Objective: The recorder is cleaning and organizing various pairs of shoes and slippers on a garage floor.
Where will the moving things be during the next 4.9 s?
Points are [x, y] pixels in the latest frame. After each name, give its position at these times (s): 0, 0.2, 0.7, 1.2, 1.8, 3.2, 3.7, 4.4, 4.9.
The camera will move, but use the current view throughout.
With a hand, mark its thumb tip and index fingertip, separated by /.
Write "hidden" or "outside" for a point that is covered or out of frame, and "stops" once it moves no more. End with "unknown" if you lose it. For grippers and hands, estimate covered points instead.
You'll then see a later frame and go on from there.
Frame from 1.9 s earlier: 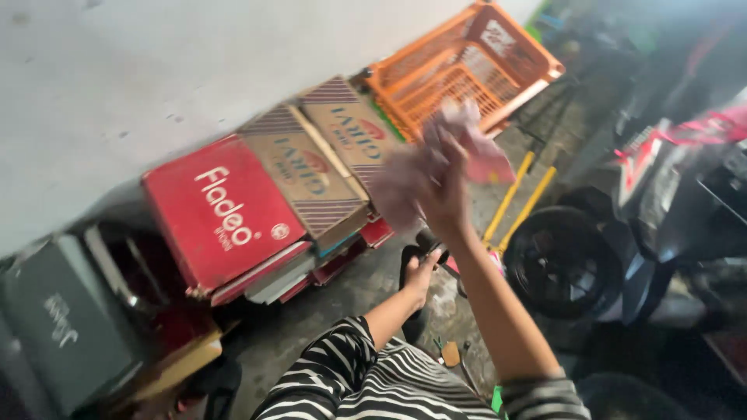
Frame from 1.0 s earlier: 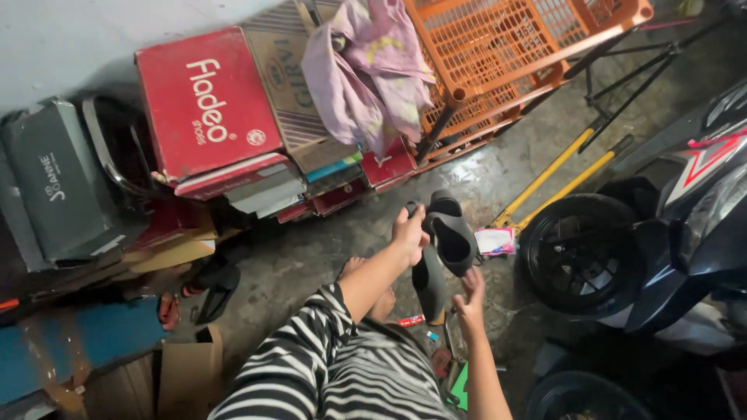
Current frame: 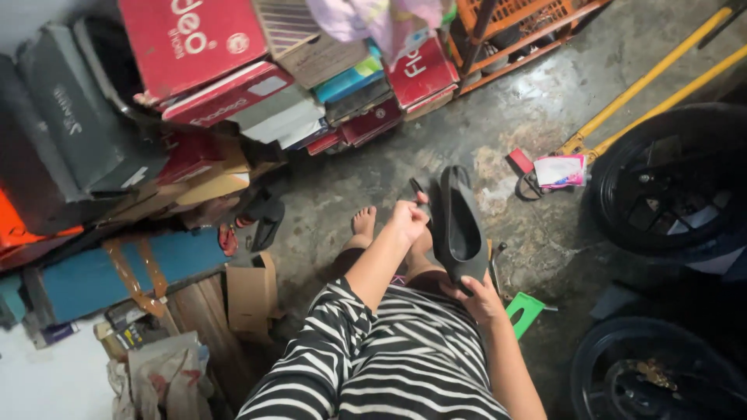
black slingback flat shoe: [430, 222] [422, 218] [390, 219] [377, 215] [399, 182] [405, 121] [407, 123] hidden hidden
black slingback flat shoe: [462, 231] [456, 211] [415, 187] [416, 204] [427, 177] hidden hidden hidden hidden
left hand: [417, 204]/[419, 194] [399, 183]/[398, 175] [367, 174]/[363, 172] [394, 235]/[386, 234] [404, 194]/[399, 192] [420, 122]/[406, 125] [415, 125]/[407, 128] [394, 148]/[390, 144] [414, 219]/[421, 222]
right hand: [463, 279]/[466, 257] [453, 261]/[454, 245] [420, 233]/[425, 218] [415, 241]/[416, 233] [428, 200]/[430, 196] [428, 123]/[425, 127] [431, 134]/[431, 138] [414, 147]/[419, 143] [425, 208]/[428, 202]

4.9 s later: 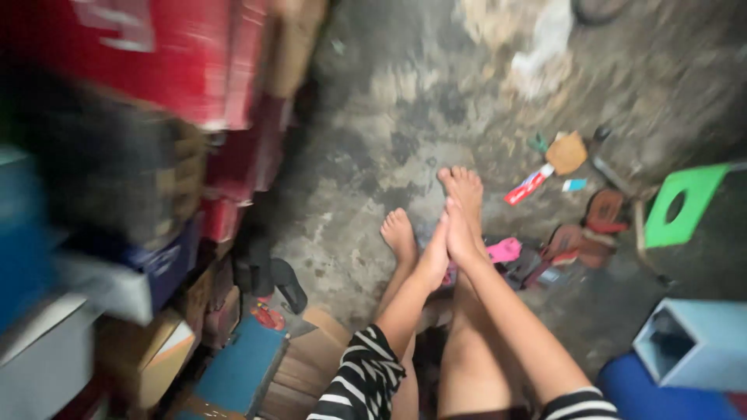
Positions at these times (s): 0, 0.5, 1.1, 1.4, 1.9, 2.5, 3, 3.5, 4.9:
pair of black loafers: [274, 278] [274, 278] [274, 278] [274, 278] [274, 278] [279, 267] [297, 275] [255, 414] outside
left hand: [437, 217]/[450, 205] [323, 283]/[333, 261] [326, 411]/[322, 399] [334, 389]/[339, 375] [316, 349]/[321, 340] [358, 299]/[358, 298] [306, 296]/[309, 291] outside unknown
right hand: [441, 198]/[440, 177] outside/[268, 382] [351, 346]/[310, 319] [346, 320]/[319, 293] [279, 288]/[265, 283] [269, 269]/[259, 262] [286, 297]/[276, 290] outside unknown

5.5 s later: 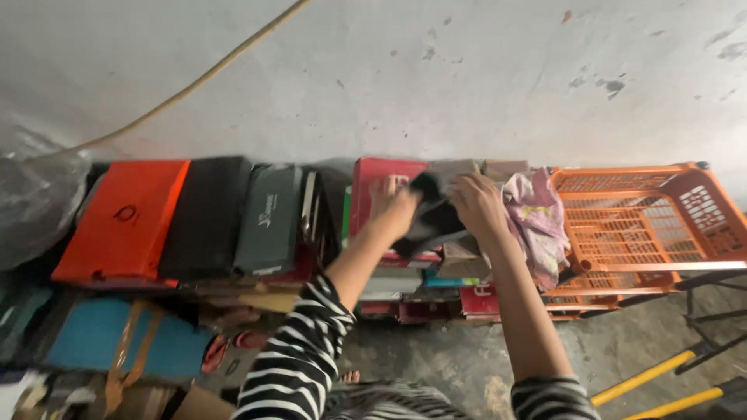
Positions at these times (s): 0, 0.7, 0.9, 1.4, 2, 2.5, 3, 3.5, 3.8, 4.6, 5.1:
pink cloth: [535, 224] [464, 211] [426, 204] [422, 182] [393, 201] [457, 207] [451, 232] [466, 259] [519, 236] [497, 219] [497, 219]
pair of black loafers: [430, 216] [413, 218] [415, 241] [427, 233] [430, 220] [408, 218] [412, 215] [425, 207] [458, 202] [473, 386] [493, 382]
left hand: [409, 207]/[412, 198] [410, 228]/[405, 229] [404, 232]/[405, 230] [403, 237]/[402, 236] [403, 236]/[401, 231] [403, 225]/[398, 226] [405, 225]/[398, 224] [411, 215]/[402, 214] [428, 210]/[420, 208] [462, 362]/[460, 353] [482, 355]/[483, 350]
right hand: [451, 193]/[452, 178] [436, 237]/[439, 226] [438, 236]/[431, 221] [400, 205]/[397, 197] [402, 200]/[403, 197] [438, 225]/[448, 215] [444, 244]/[452, 239] [486, 276]/[484, 274] [538, 240]/[539, 232] outside/[527, 410] [508, 418]/outside

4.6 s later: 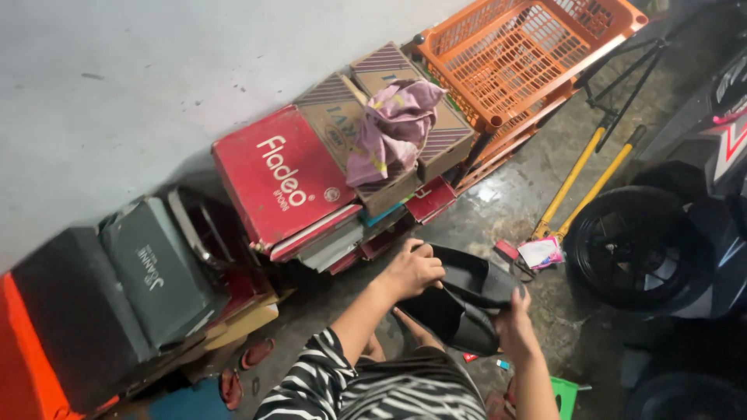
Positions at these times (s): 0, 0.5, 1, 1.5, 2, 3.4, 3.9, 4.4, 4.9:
pair of black loafers: [459, 297] [474, 272] [434, 235] [404, 232] [392, 242] [386, 223] [386, 223] [386, 223] hidden
left hand: [439, 283]/[433, 276] [454, 254]/[452, 249] [412, 233]/[402, 222] [367, 245]/[373, 250] [359, 255]/[357, 262] [415, 292]/[420, 297] [471, 367]/[487, 347] [474, 401]/[474, 393] [510, 401]/[514, 393]
right hand: [516, 289]/[512, 277] [500, 289]/[523, 289] [452, 246]/[471, 244] [413, 231]/[434, 224] [399, 234]/[412, 230] [424, 283]/[421, 274] [501, 358]/[482, 334] [483, 415]/[475, 404] [459, 417]/outside

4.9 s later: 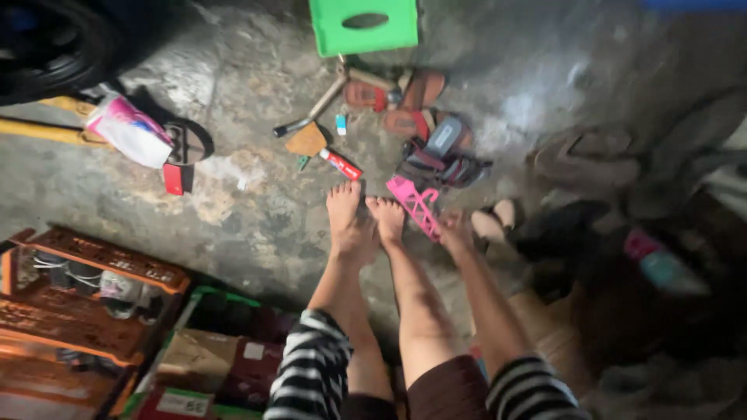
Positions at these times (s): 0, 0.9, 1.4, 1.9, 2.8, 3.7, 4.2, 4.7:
pair of grey patterned sandals: [441, 154] [441, 164] [415, 173] [421, 168] [363, 162] [359, 153] [361, 149] [362, 168]
left hand: [384, 228]/[372, 209] [417, 199]/[428, 171] [399, 160]/[398, 166] [408, 170]/[406, 162] [366, 190]/[364, 174] [364, 166]/[364, 143] [366, 171]/[372, 148] [373, 188]/[378, 170]
right hand: [438, 216]/[448, 209] [438, 187]/[445, 176] [456, 188]/[470, 187] [431, 207]/[431, 209] [432, 143]/[453, 123] [381, 200]/[390, 203] [381, 196]/[389, 193] [423, 106]/[434, 98]

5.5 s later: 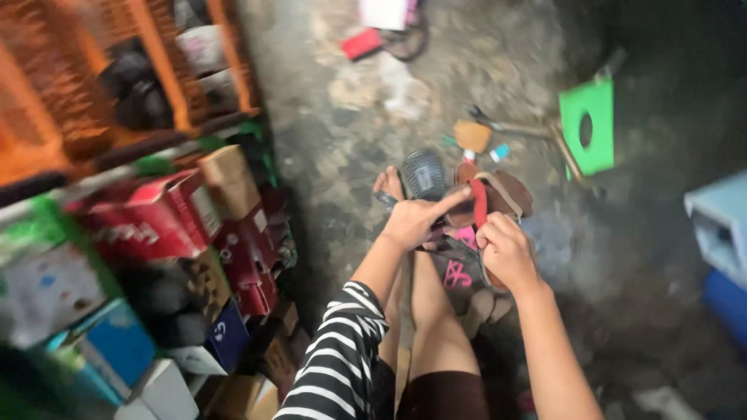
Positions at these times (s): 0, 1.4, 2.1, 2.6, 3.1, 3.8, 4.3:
pair of grey patterned sandals: [420, 187] [234, 162] [256, 154] [257, 160] [246, 187] [239, 125] [262, 139]
pair of brown sandals with red straps: [493, 210] [281, 95] [293, 53] [281, 57] [315, 88] outside [204, 38]
left hand: [441, 232]/[456, 186] [281, 170]/[259, 149] [266, 120]/[252, 121] [263, 127]/[250, 131] [257, 150]/[248, 146] [214, 137]/[224, 125] [243, 152]/[258, 145]
right hand: [491, 240]/[488, 242] [285, 134]/[290, 125] [288, 89]/[289, 93] outside [309, 1]/[321, 10] outside outside

